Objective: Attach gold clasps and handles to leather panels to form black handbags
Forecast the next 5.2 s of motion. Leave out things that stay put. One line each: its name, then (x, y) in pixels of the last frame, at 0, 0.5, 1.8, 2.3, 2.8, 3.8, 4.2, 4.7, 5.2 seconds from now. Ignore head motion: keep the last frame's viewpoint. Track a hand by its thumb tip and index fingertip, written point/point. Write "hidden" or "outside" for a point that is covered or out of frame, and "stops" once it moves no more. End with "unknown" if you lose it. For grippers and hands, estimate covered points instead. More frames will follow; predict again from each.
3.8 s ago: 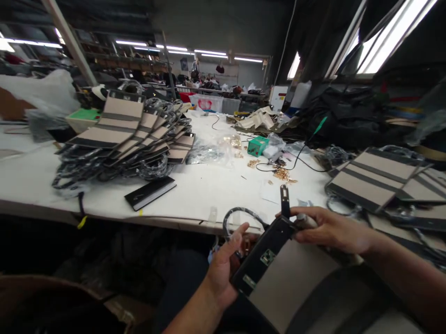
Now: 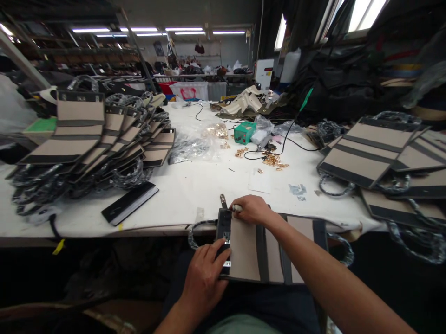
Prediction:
beige and black bag panel with handles: (270, 249) (268, 247) (263, 251) (263, 245) (265, 242) (262, 241) (267, 247) (252, 246) (239, 245)
metal hand tool: (237, 209) (239, 203) (245, 224) (240, 220) (229, 220) (223, 214) (239, 210) (240, 218) (240, 226)
left hand: (219, 267)/(231, 248) (217, 258)/(227, 237) (223, 257)/(228, 235) (224, 255)/(228, 236) (223, 256)/(228, 235) (222, 256)/(227, 236) (221, 260)/(228, 238) unknown
right hand: (237, 212)/(232, 208) (237, 208)/(233, 205) (250, 230)/(244, 219) (241, 202)/(247, 216) (223, 207)/(229, 221) (211, 212)/(220, 224) (229, 211)/(231, 213) unknown

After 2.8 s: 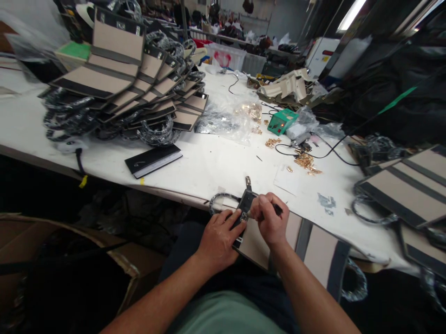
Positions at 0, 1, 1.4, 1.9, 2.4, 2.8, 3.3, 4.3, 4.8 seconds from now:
beige and black bag panel with handles: (290, 243) (287, 241) (292, 249) (274, 242) (258, 236) (290, 251) (290, 246) stops
metal hand tool: (268, 212) (267, 205) (270, 203) (266, 210) (262, 217) (261, 212) (285, 223) (317, 208) (329, 203)
right hand: (265, 196)/(266, 213) (253, 198)/(258, 213) (260, 200)/(260, 202) unknown

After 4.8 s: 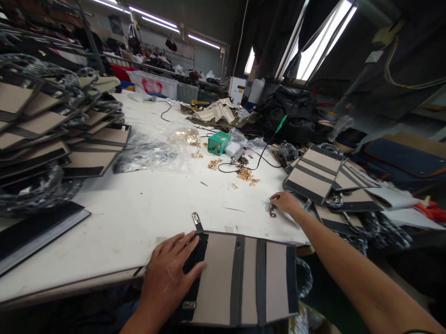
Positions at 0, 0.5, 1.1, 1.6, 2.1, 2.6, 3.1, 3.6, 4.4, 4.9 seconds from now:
beige and black bag panel with handles: (248, 279) (246, 285) (243, 294) (243, 295) (248, 296) (249, 295) (246, 289) (240, 286) (241, 292) (239, 295)
metal hand tool: (272, 210) (285, 211) (230, 249) (211, 232) (211, 234) (215, 232) (225, 243) (218, 235) (210, 236) (205, 230)
small silver backing plate: (269, 199) (263, 198) (198, 242) (199, 244) (200, 242) (201, 245) stops
left hand: (199, 261)/(198, 239) (199, 265)/(199, 240) (202, 268)/(198, 242) (201, 266)/(198, 241) (196, 245)/(198, 236) stops
right hand: (274, 202)/(271, 201) (264, 201)/(264, 202) (202, 242)/(200, 244) (202, 242)/(202, 241) (204, 242)/(205, 242) (205, 238)/(204, 229) (230, 216)/(230, 235) (232, 208)/(235, 227) (204, 218)/(213, 238) (191, 218)/(201, 239)

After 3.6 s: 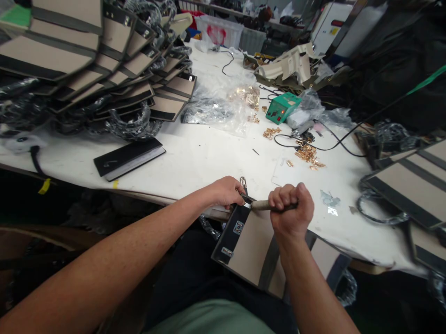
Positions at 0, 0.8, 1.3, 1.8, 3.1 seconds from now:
metal hand tool: (272, 205) (269, 204) (264, 195) (251, 187) (268, 202)
right hand: (300, 184)/(294, 205) (267, 183)/(270, 207) (252, 178)/(256, 203) (234, 179)/(243, 198) (271, 185)/(275, 210)

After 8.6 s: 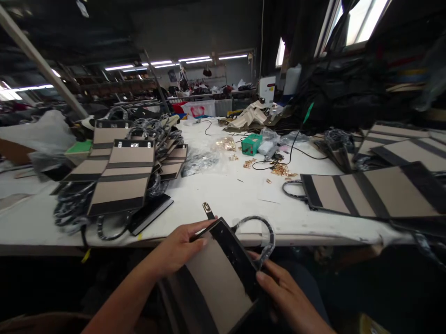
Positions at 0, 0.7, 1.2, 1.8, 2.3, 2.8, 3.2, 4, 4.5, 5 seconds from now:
beige and black bag panel with handles: (202, 292) (221, 260) (212, 249) (215, 258) (214, 258) (218, 262) stops
beige and black bag panel with handles: (366, 193) (366, 193) (366, 193) (351, 187) stops
small silver backing plate: hidden hidden hidden hidden (314, 197) (269, 206) (242, 217) (247, 215) (250, 214) (239, 218)
left hand: (212, 241)/(220, 223) (235, 224)/(239, 221) (238, 238)/(238, 220) (241, 240)/(239, 221) (244, 240)/(238, 220) (243, 241)/(238, 221) (246, 243)/(238, 221) unknown
right hand: (258, 270)/(247, 253) (265, 249)/(263, 261) (319, 212)/(317, 210) (309, 198)/(308, 197) (318, 199)/(314, 198) (272, 209)/(269, 207) (246, 220)/(241, 221) unknown

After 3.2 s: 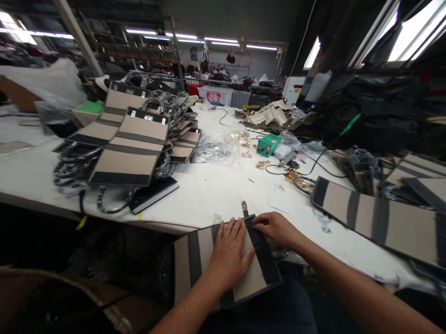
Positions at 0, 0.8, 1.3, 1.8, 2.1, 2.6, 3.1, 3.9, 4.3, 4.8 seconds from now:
metal hand tool: hidden hidden hidden hidden hidden hidden (290, 213) (343, 231) (359, 249) (272, 234)
small silver backing plate: (254, 224) (259, 223) (263, 222) (249, 224) (250, 225) (251, 222) (256, 225) (257, 223) (257, 225) (256, 227)
small silver backing plate: hidden hidden hidden hidden hidden hidden hidden (329, 227) (328, 226) (260, 242)

